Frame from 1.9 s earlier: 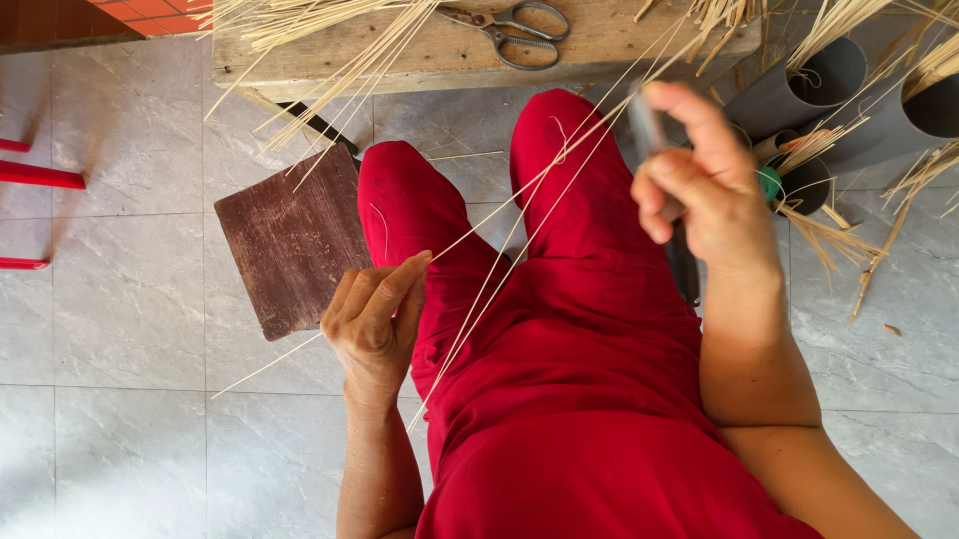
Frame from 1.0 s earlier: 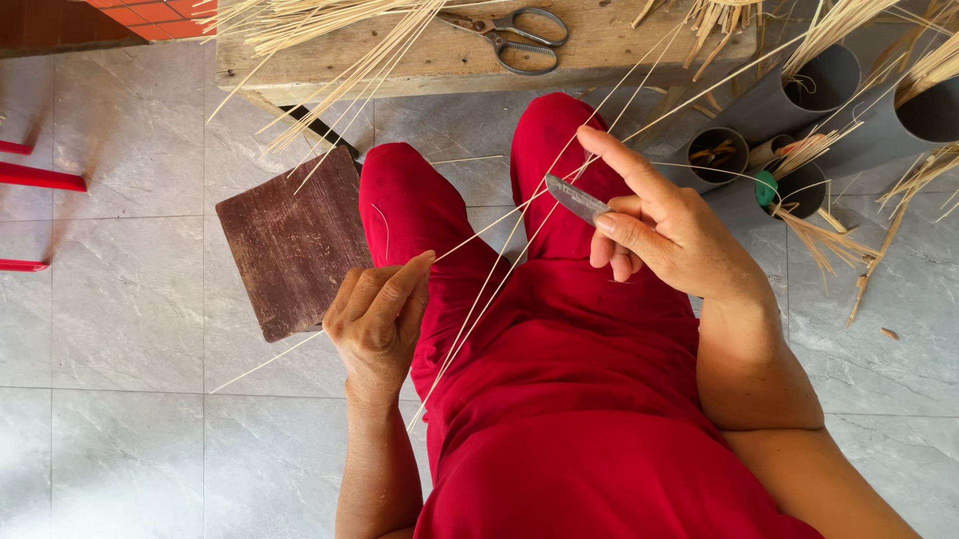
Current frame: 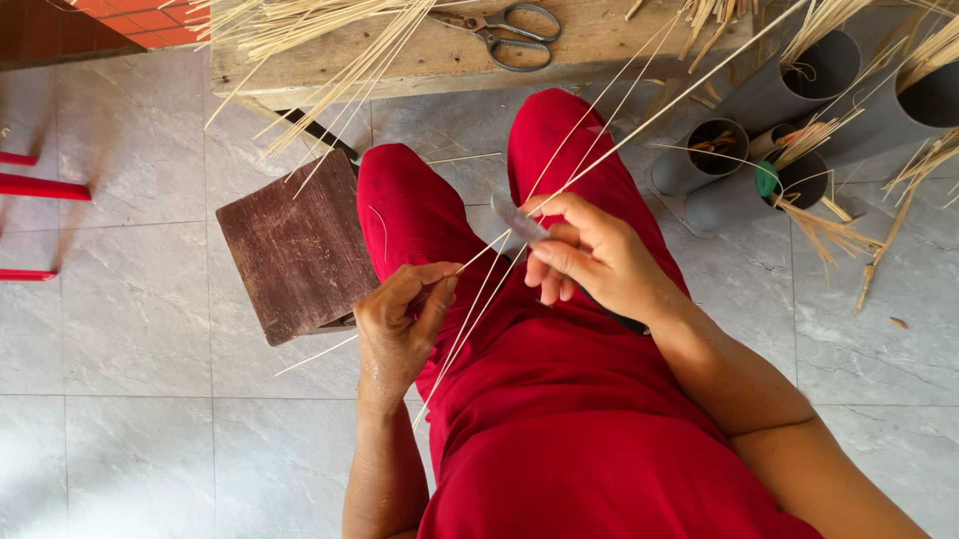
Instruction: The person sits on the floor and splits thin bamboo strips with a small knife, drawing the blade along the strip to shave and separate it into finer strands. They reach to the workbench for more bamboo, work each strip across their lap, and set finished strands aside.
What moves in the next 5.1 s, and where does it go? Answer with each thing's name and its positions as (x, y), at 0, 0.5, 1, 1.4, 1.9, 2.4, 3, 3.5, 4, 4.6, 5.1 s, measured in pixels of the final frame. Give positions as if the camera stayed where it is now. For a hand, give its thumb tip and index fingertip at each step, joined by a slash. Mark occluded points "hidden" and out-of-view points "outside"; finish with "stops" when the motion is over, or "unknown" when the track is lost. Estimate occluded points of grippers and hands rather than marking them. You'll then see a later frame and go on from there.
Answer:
small knife with black handle: (562, 262) (569, 249) (725, 174) (625, 232) (615, 210) (763, 167) (574, 241) hidden hidden (588, 227) (794, 164)
thin bamboo strip: (542, 204) (514, 222) (512, 225) (502, 215) (516, 225) (437, 218) (500, 234) (467, 238) (455, 214) (539, 199) (452, 220)
left hand: (453, 277)/(454, 268) (461, 288)/(456, 271) (417, 285)/(416, 277) (450, 269)/(456, 260) (447, 283)/(450, 273) (395, 276)/(401, 265) (480, 256)/(480, 244) (450, 256)/(454, 247) (448, 231)/(450, 217) (461, 266)/(468, 261) (384, 286)/(391, 278)
right hand: (546, 246)/(528, 213) (553, 226)/(539, 200) (729, 125)/(727, 101) (619, 210)/(605, 158) (601, 179)/(585, 168) (761, 120)/(755, 89) (554, 218)/(543, 188) (640, 148)/(636, 127) (592, 183)/(581, 145) (573, 203)/(560, 181) (807, 107)/(814, 85)

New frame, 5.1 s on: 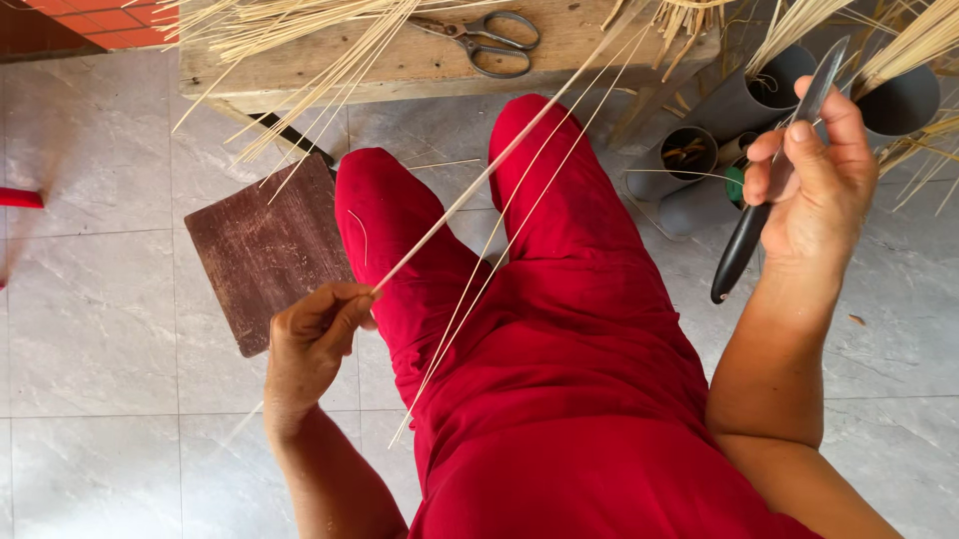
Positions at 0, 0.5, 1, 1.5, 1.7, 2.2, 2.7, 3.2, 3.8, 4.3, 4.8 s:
small knife with black handle: (776, 172) (515, 273) (581, 248) (775, 185) (565, 255) (565, 257) (738, 180) (614, 221) (589, 227) (668, 177) (544, 263)
thin bamboo strip: (435, 229) (522, 222) (523, 229) (419, 235) (488, 234) (500, 249) (384, 264) (521, 223) (544, 200) (560, 193) (585, 195)
left hand: (364, 299)/(372, 290) (481, 278)/(480, 275) (463, 285)/(466, 284) (379, 292)/(384, 283) (448, 283)/(455, 278) (457, 290)/(459, 291) (369, 294)/(372, 287) (451, 281)/(451, 273) (452, 279)/(456, 274) (425, 291)/(428, 287) (476, 282)/(482, 271)
right hand: (788, 116)/(794, 95) (507, 272)/(485, 249) (565, 222)/(549, 204) (783, 132)/(787, 106) (561, 254)/(540, 213) (549, 231)/(530, 214) (743, 131)/(740, 103) (599, 187)/(581, 159) (567, 206)/(552, 180) (665, 136)/(655, 125) (524, 246)/(503, 215)

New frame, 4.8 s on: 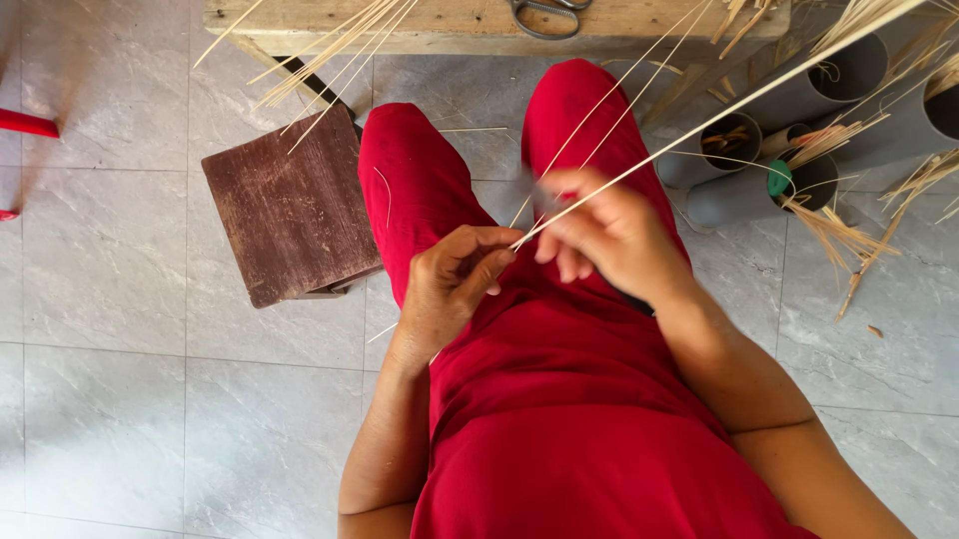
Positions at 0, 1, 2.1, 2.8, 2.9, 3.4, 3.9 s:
small knife with black handle: (577, 240) (599, 219) (589, 218) (662, 176) (631, 191) (636, 180) (608, 198)
thin bamboo strip: (629, 171) (593, 155) (581, 163) (606, 148) (591, 150) (596, 143) (656, 127)
left hand: (504, 252)/(510, 242) (485, 248)/(497, 238) (477, 246)/(484, 235) (443, 255)/(451, 254) (451, 254)/(457, 254) (423, 276)/(432, 270) (394, 229)/(344, 195)
right hand: (557, 220)/(539, 185) (579, 196)/(564, 167) (569, 193)/(551, 168) (644, 135)/(632, 118) (615, 162)/(606, 141) (624, 142)/(613, 117) (597, 169)/(585, 143)

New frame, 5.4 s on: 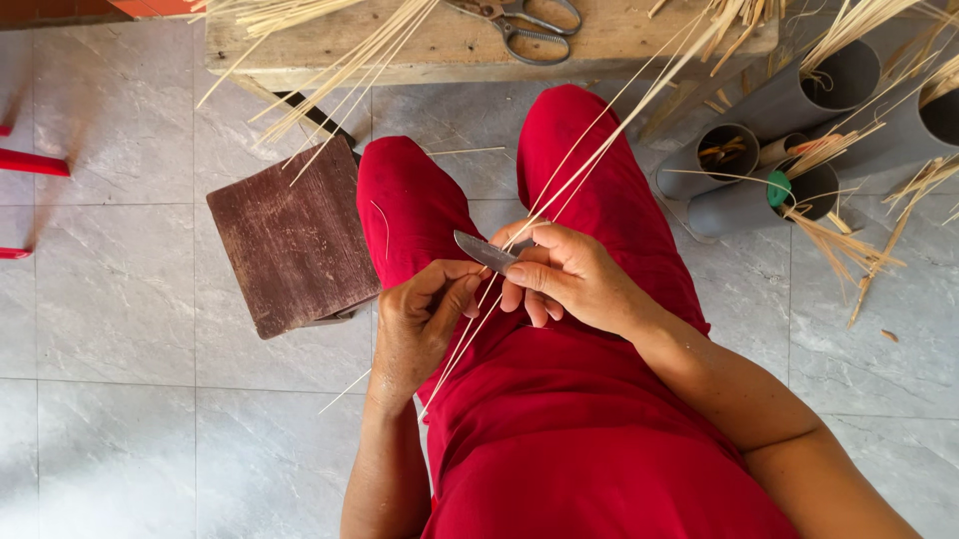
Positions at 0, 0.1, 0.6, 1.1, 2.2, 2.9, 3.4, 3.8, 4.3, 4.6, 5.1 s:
small knife with black handle: (517, 266) (517, 266) (570, 256) (583, 246) (576, 265) (581, 262) (657, 227) (584, 266) (651, 216) (728, 195) (564, 287)
thin bamboo strip: (536, 216) (538, 214) (520, 234) (519, 236) (495, 220) (503, 221) (493, 220) (505, 220) (508, 226) (497, 222) (543, 227)
left hand: (475, 276)/(482, 270) (475, 275)/(482, 269) (474, 278)/(481, 271) (473, 278)/(480, 271) (458, 264)/(465, 254) (467, 263)/(474, 254) (461, 260)/(467, 250) (469, 263)/(476, 254) (468, 265)/(477, 257) (460, 263)/(468, 255) (497, 274)/(500, 265)
right hand: (513, 266)/(495, 254) (513, 266)/(494, 251) (553, 234)/(533, 210) (568, 222)/(546, 206) (559, 243)/(538, 188) (571, 230)/(554, 167) (669, 194)/(670, 123) (581, 238)/(552, 174) (665, 180)/(671, 127) (744, 153)/(749, 96) (543, 268)/(522, 242)

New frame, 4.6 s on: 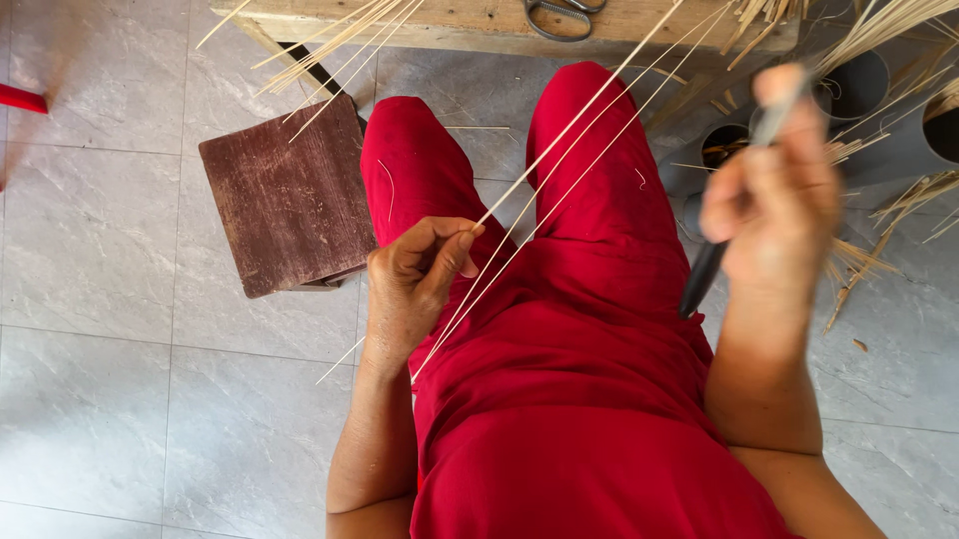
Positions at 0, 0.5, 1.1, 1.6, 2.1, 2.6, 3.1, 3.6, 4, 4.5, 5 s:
small knife with black handle: (742, 187) (569, 266) (582, 260) (618, 241) (664, 222) (586, 262) (591, 257) (759, 196) (647, 247) (705, 215) (787, 201)
thin bamboo strip: (506, 195) (554, 203) (560, 209) (563, 209) (569, 206) (571, 208) (589, 201) (529, 193) (588, 214) (575, 225) (532, 230)
left hand: (465, 233)/(474, 226) (503, 247)/(506, 239) (505, 253)/(505, 248) (489, 260)/(488, 259) (449, 272)/(450, 264) (514, 272)/(518, 248) (510, 265)/(516, 260) (470, 251)/(477, 246) (518, 264)/(525, 261) (503, 269)/(509, 264) (463, 266)/(469, 258)
right hand: (764, 146)/(775, 88) (549, 244)/(530, 217) (565, 240)/(544, 212) (606, 216)/(590, 187) (658, 190)/(645, 158) (578, 243)/(561, 210) (582, 244)/(561, 218) (786, 158)/(805, 92) (642, 223)/(628, 174) (704, 183)/(689, 151) (812, 153)/(808, 121)

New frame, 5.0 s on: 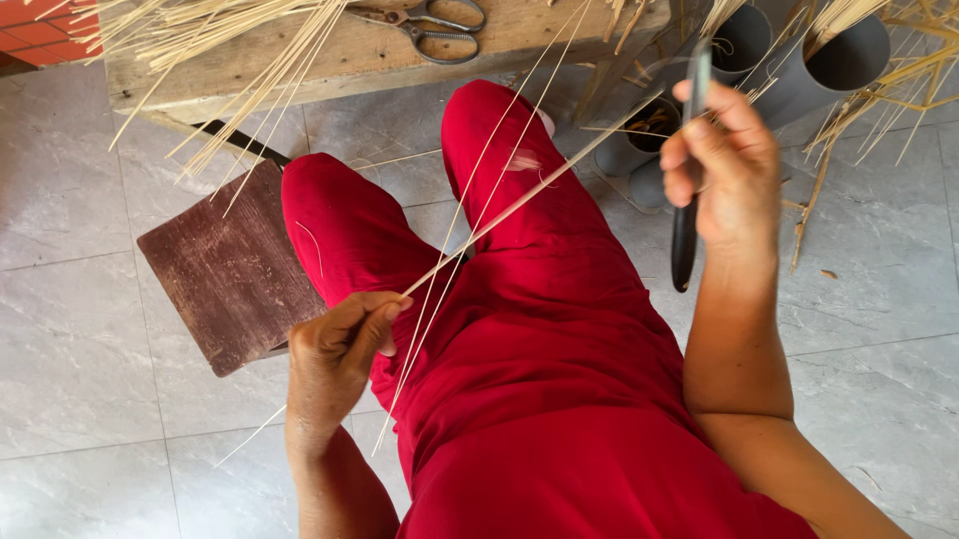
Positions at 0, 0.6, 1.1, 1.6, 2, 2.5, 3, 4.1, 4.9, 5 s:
small knife with black handle: (691, 168) (644, 212) (627, 202) (499, 194) (496, 189) (493, 188) (496, 188) (467, 246) (702, 137) (733, 125)
thin bamboo strip: (457, 253) (470, 190) (496, 132) (484, 149) stops
thin bamboo strip: hidden hidden hidden hidden hidden (314, 31) (296, 31) (481, 166) (487, 212) (428, 199)
left hand: (396, 305)/(401, 296) (462, 218)/(461, 191) (515, 187)/(459, 125) (456, 214)/(441, 185) (329, 67)/(314, 50) (331, 46)/(318, 47) (300, 49)/(298, 35) (423, 271)/(426, 268) (303, 353)/(307, 338) (290, 348)/(296, 334)
right hand: (697, 118)/(687, 89) (640, 173)/(624, 154) (621, 166)/(605, 148) (476, 162)/(456, 145) (471, 157)/(451, 144) (469, 155)/(448, 146) (470, 150)/(450, 137) (463, 249)/(437, 225) (716, 82)/(710, 59) (747, 68)/(742, 41)

